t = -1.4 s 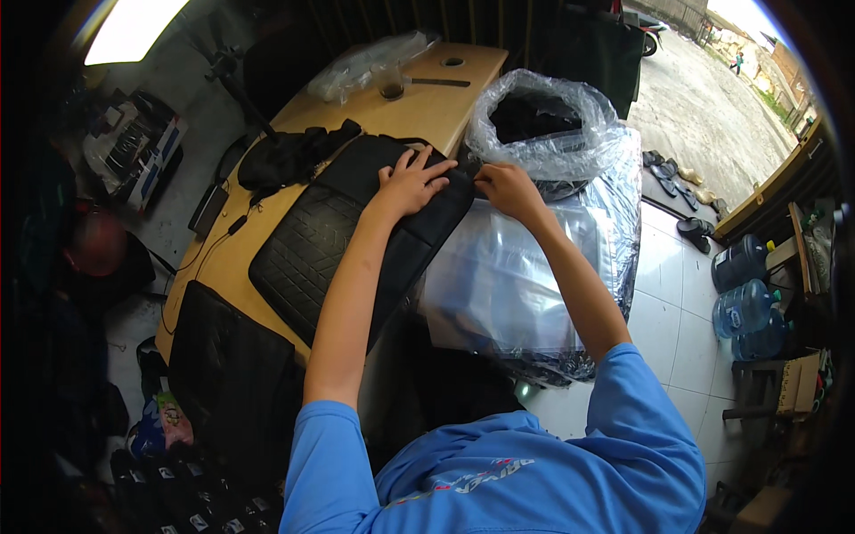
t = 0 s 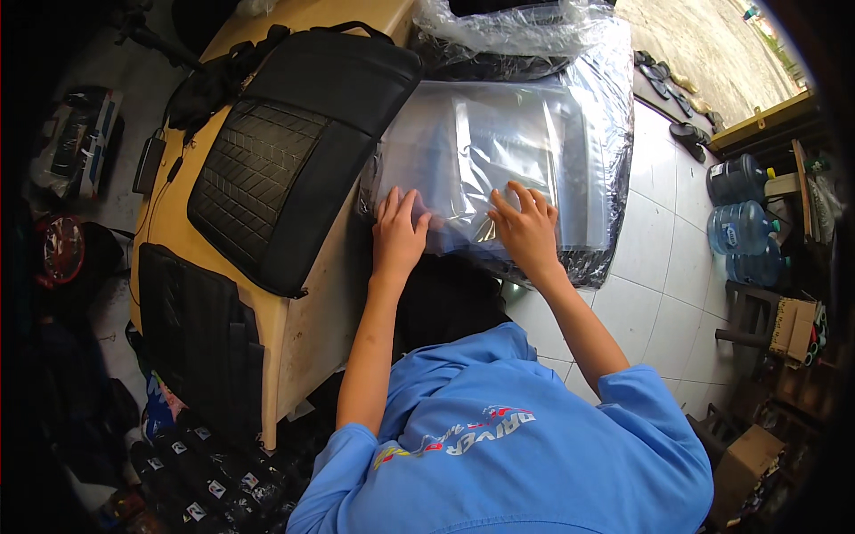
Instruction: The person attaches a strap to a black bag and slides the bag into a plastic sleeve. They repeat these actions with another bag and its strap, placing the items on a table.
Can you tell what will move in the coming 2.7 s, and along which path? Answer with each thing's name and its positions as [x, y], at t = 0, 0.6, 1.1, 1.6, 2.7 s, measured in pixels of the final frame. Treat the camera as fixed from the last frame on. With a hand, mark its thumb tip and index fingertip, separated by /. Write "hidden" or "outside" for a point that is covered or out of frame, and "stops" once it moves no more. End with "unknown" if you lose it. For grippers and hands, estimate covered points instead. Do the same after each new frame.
clear plastic sleeve: [478, 164] [480, 168] [524, 143] [598, 49] [505, 150]
left hand: [420, 207]/[408, 186] [425, 198]/[415, 192] [485, 220]/[463, 187] [492, 194]/[479, 169] [426, 131]/[420, 122]
right hand: [493, 210]/[496, 190] [513, 173]/[519, 168] [591, 104]/[577, 103] [679, 40]/[675, 25] [540, 133]/[547, 114]

